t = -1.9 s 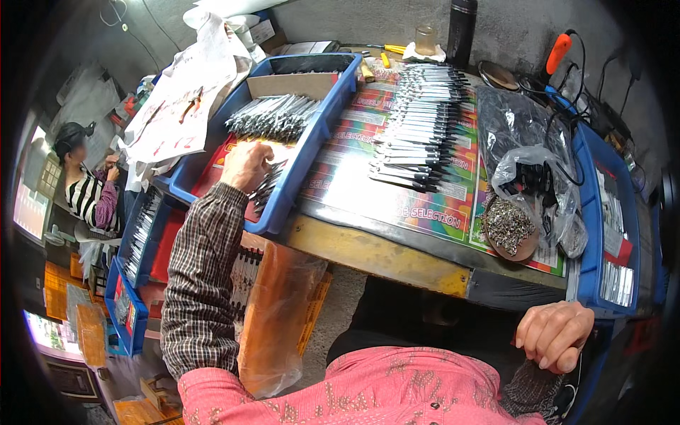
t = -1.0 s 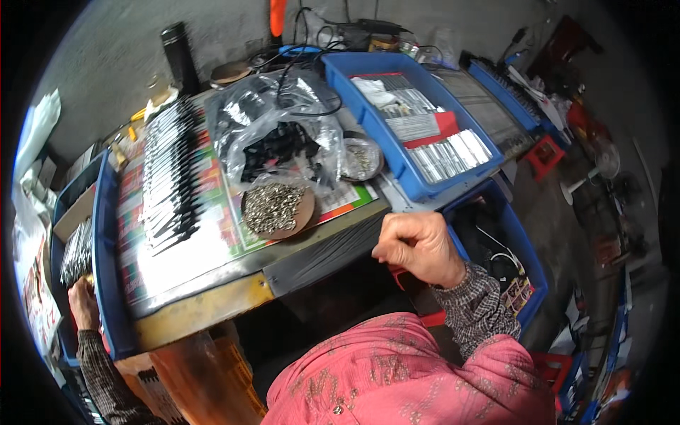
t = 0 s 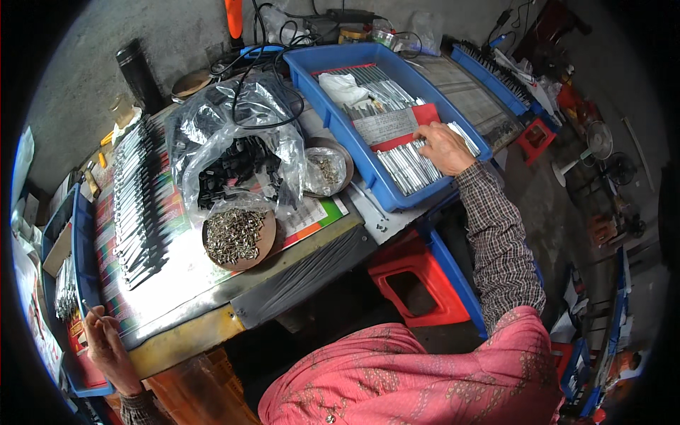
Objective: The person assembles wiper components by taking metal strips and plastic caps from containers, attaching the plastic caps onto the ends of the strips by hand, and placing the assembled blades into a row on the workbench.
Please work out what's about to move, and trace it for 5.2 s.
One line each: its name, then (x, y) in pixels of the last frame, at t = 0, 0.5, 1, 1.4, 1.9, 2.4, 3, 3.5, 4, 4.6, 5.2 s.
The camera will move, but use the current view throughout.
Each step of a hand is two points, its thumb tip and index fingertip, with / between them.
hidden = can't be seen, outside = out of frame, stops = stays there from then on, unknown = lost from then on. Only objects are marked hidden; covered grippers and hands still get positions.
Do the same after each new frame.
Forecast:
silver metal strip: (90, 316) (143, 309) (183, 327) (241, 331) (269, 342) (276, 341) (277, 340) (278, 338) (287, 361) (270, 326) (259, 329)
silver metal strip: (428, 155) (427, 143) (432, 146) (340, 276) (283, 339) (279, 341) (281, 339) (280, 338) (289, 360) (272, 324) (262, 326)
left hand: (102, 323)/(99, 309) (145, 311)/(149, 309) (176, 325)/(172, 313) (238, 329)/(238, 321) (268, 340)/(267, 328) (271, 338)/(274, 327) (272, 336)/(275, 326) (273, 333)/(276, 325) (294, 356)/(298, 349) (282, 327)/(269, 316) (265, 328)/(258, 320)
right hand: (422, 150)/(419, 136) (421, 146)/(420, 130) (425, 146)/(431, 141) (337, 279)/(345, 268) (286, 344)/(262, 314) (283, 343)/(258, 312) (283, 343)/(259, 313) (283, 339)/(256, 310) (290, 348)/(280, 341) (273, 320)/(271, 310) (280, 177)/(280, 169)

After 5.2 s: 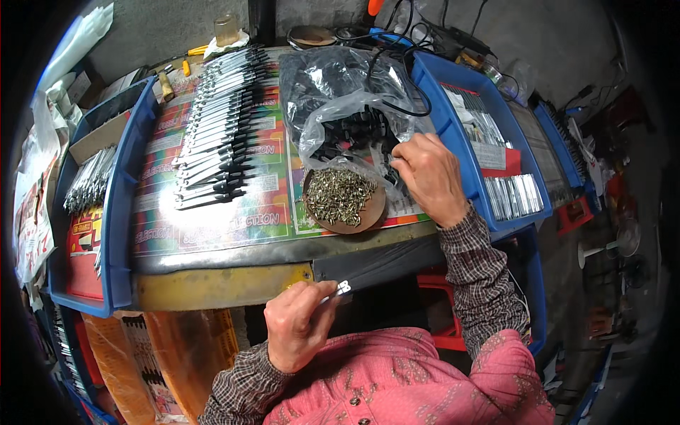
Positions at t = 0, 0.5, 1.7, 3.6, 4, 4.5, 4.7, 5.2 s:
silver metal strip: (326, 297) (328, 297) (345, 312) (351, 330) (354, 339) (355, 341) (354, 341) (351, 327)
silver metal strip: (333, 295) (334, 295) (351, 311) (354, 332) (356, 340) (356, 342) (356, 342) (353, 328)
black plastic cap: hidden (391, 170) (377, 291) (366, 324) (366, 335) (366, 337) (366, 336) (363, 322)
left hand: (331, 298)/(331, 288) (333, 299)/(334, 287) (350, 314)/(351, 304) (354, 333)/(355, 324) (356, 342)/(355, 333) (355, 343)/(355, 336) (354, 343)/(354, 334) (349, 329)/(352, 319)
right hand: (396, 160)/(399, 153) (399, 175)/(401, 168) (387, 287)/(379, 277) (365, 328)/(364, 313) (367, 338)/(364, 325) (365, 340)/(362, 332) (365, 340)/(362, 331) (365, 327)/(364, 312)

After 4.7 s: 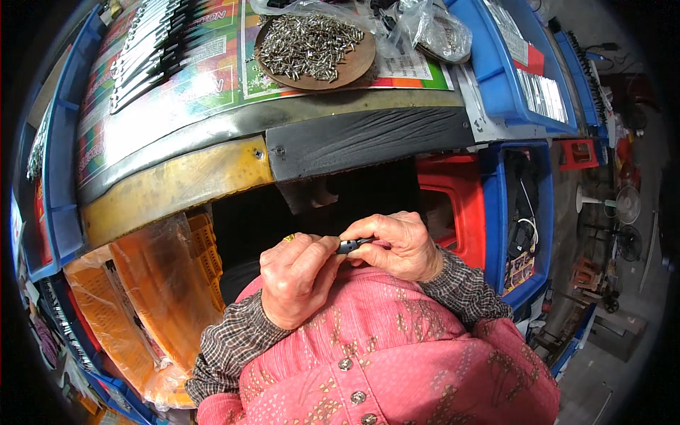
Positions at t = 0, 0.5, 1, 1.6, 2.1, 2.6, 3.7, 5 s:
silver metal strip: (336, 252) (329, 232) (280, 210) (278, 208) (280, 209) (283, 213) (300, 224) hidden
silver metal strip: (338, 253) (332, 234) (282, 212) (281, 210) (283, 212) (286, 215) (302, 226) hidden
black plastic cap: (351, 245) (346, 225) (299, 200) (298, 198) (300, 199) (302, 203) (312, 216) (318, 208)
small metal screw: hidden hidden hidden (336, 85) (336, 91) (355, 86) (314, 209) hidden
left hand: (335, 255)/(335, 242) (327, 235)/(329, 221) (285, 210)/(279, 200) (284, 210)/(278, 200) (285, 212)/(280, 202) (287, 213)/(282, 203) (303, 226)/(299, 213) (306, 218)/(307, 200)
right hand: (349, 251)/(346, 237) (349, 233)/(345, 210) (351, 105)/(345, 72) (344, 100)/(343, 80) (344, 95)/(346, 84) (362, 91)/(367, 83) (320, 210)/(325, 195) (326, 211)/(327, 195)

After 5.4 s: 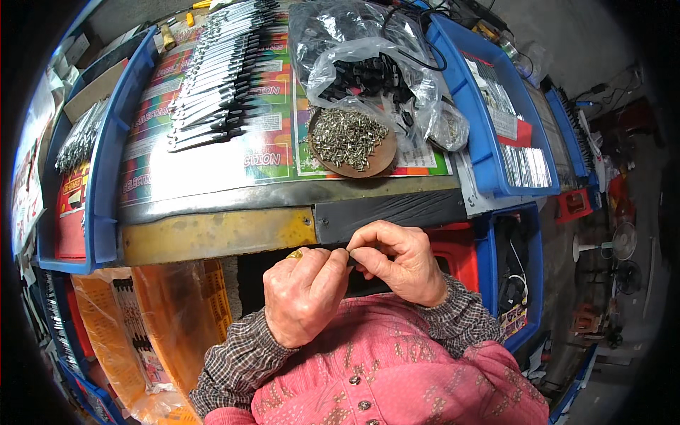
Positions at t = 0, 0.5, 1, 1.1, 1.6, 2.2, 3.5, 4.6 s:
black plastic cap: (351, 261) (334, 251) (336, 251) (337, 252) (339, 255) (344, 265) stops
small metal screw: hidden hidden (368, 172) (368, 174) (370, 183) (348, 261) (347, 264) (344, 264)
left hand: (339, 268)/(341, 252) (320, 265)/(318, 248) (320, 265)/(320, 251) (321, 266)/(319, 252) (323, 266)/(323, 255) (336, 275)/(334, 265) (333, 274)/(334, 265) (329, 276)/(329, 266)
right hand: (352, 253)/(354, 247) (367, 184)/(372, 159) (371, 181)/(376, 165) (370, 180)/(375, 168) (377, 184)/(378, 180) (352, 263)/(359, 256) (351, 271)/(349, 251) (348, 266)/(340, 256)

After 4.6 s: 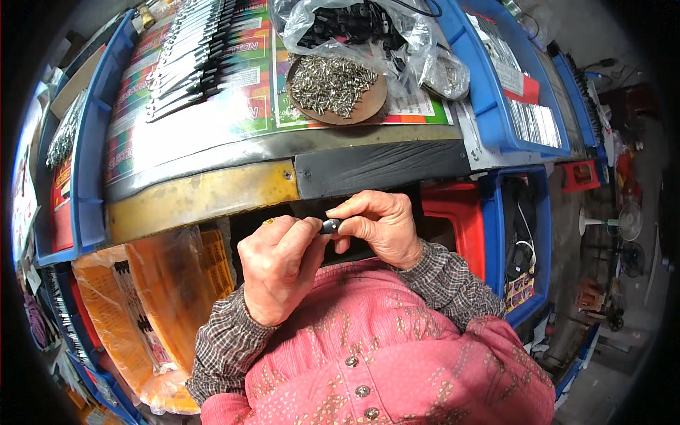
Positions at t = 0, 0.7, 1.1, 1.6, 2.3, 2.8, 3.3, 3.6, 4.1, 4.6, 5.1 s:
black plastic cap: (331, 226) (331, 229) (332, 229) (333, 229) (295, 181) (194, 52) (220, 6) (224, 6) (230, 1) hidden hidden
left hand: (318, 237)/(316, 227) (318, 239)/(322, 226) (323, 240)/(322, 230) (324, 241)/(323, 229) (277, 192)/(274, 180) (187, 63)/(183, 52) (205, 15)/(209, 6) (211, 12)/(216, 3) (214, 9)/(222, 1) (209, 32)/(214, 21) (95, 123)/(96, 120)
right hand: (339, 226)/(329, 216) (332, 223)/(332, 218) (336, 226)/(334, 216) (335, 224)/(333, 220) (352, 202)/(352, 177) (351, 179)/(353, 163) (349, 191)/(352, 176) (346, 192)/(351, 177) (345, 192)/(349, 177) (351, 187)/(352, 178) (363, 172)/(359, 167)

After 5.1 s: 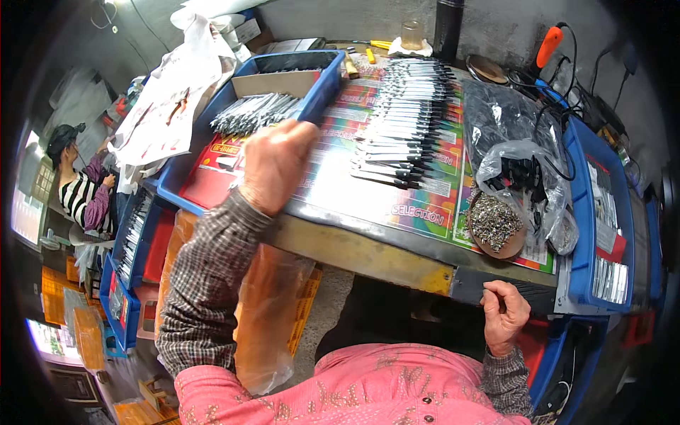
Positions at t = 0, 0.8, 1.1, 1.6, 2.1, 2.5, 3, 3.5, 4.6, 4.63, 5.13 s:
silver metal strip: hidden hidden hidden hidden (300, 178) (358, 202) (378, 223) (413, 256) (464, 321) stops
silver metal strip: hidden hidden hidden hidden (605, 280) (609, 270) (612, 269) (612, 297) (468, 324) (468, 324) (461, 323)
left hand: (306, 140)/(309, 138) (245, 158)/(241, 159) (228, 149)/(228, 145) (226, 137)/(222, 135) (303, 176)/(305, 167) (350, 202)/(357, 197) (370, 230)/(375, 224) (409, 263)/(411, 259) (468, 322)/(468, 319) (469, 323)/(467, 320) (469, 327)/(461, 324)
right hand: (487, 290)/(486, 285) (488, 291)/(487, 287) (518, 298)/(525, 296) (615, 280)/(615, 277) (610, 269)/(610, 258) (611, 266)/(613, 256) (610, 273)/(613, 272) (608, 285)/(612, 290) (456, 332)/(477, 295) (456, 332)/(476, 295) (450, 333)/(467, 300)

